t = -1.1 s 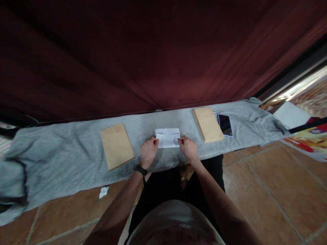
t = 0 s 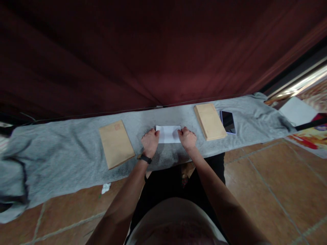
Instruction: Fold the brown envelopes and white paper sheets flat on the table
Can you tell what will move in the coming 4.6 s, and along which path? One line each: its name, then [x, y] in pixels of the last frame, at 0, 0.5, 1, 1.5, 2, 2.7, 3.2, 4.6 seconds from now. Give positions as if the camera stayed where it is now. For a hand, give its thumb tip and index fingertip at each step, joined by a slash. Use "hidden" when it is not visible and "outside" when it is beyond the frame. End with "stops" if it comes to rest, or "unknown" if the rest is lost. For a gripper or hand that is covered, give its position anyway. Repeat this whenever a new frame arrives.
left hand: [158, 132]/[155, 135] [158, 132]/[155, 134] [157, 132]/[154, 133] [174, 144]/[171, 134] [168, 146]/[163, 135] [166, 146]/[163, 135] [168, 146]/[163, 135] [166, 138]/[162, 129]
right hand: [179, 131]/[183, 133] [174, 139]/[173, 134] [168, 148]/[169, 137] [172, 147]/[170, 137] [176, 144]/[177, 135] [166, 139]/[166, 132] [173, 138]/[175, 129] [175, 138]/[176, 129]

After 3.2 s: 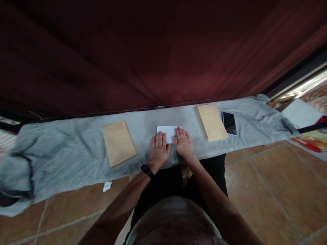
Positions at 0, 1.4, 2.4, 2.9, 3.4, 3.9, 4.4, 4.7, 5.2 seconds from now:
left hand: [169, 146]/[164, 135] [167, 138]/[163, 129] [165, 150]/[166, 139] [166, 152]/[164, 141] [163, 150]/[158, 139] [170, 152]/[169, 140] [166, 147]/[164, 136] [170, 142]/[170, 132] [167, 139]/[164, 129]
right hand: [174, 138]/[176, 129] [176, 138]/[177, 129] [167, 149]/[168, 139] [175, 149]/[176, 139] [179, 148]/[181, 138] [176, 152]/[175, 142] [179, 148]/[178, 138] [171, 141]/[170, 134] [174, 138]/[175, 130]

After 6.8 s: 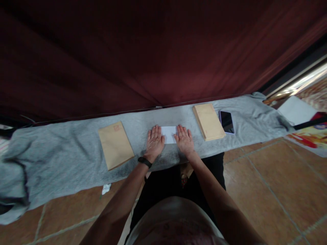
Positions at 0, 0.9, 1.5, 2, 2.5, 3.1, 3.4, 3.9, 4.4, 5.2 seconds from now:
white paper sheet: [168, 135] [168, 135] [168, 135] [168, 135] [168, 135] [168, 135] [168, 135] [179, 127] [168, 140] [167, 139]
right hand: [175, 136]/[178, 127] [170, 140]/[170, 132] [177, 140]/[179, 132] [178, 138]/[181, 133] [178, 136]/[180, 136] [178, 136]/[179, 137] [178, 136]/[179, 138] [180, 134]/[179, 134] [172, 146]/[167, 141] [168, 153]/[165, 143]

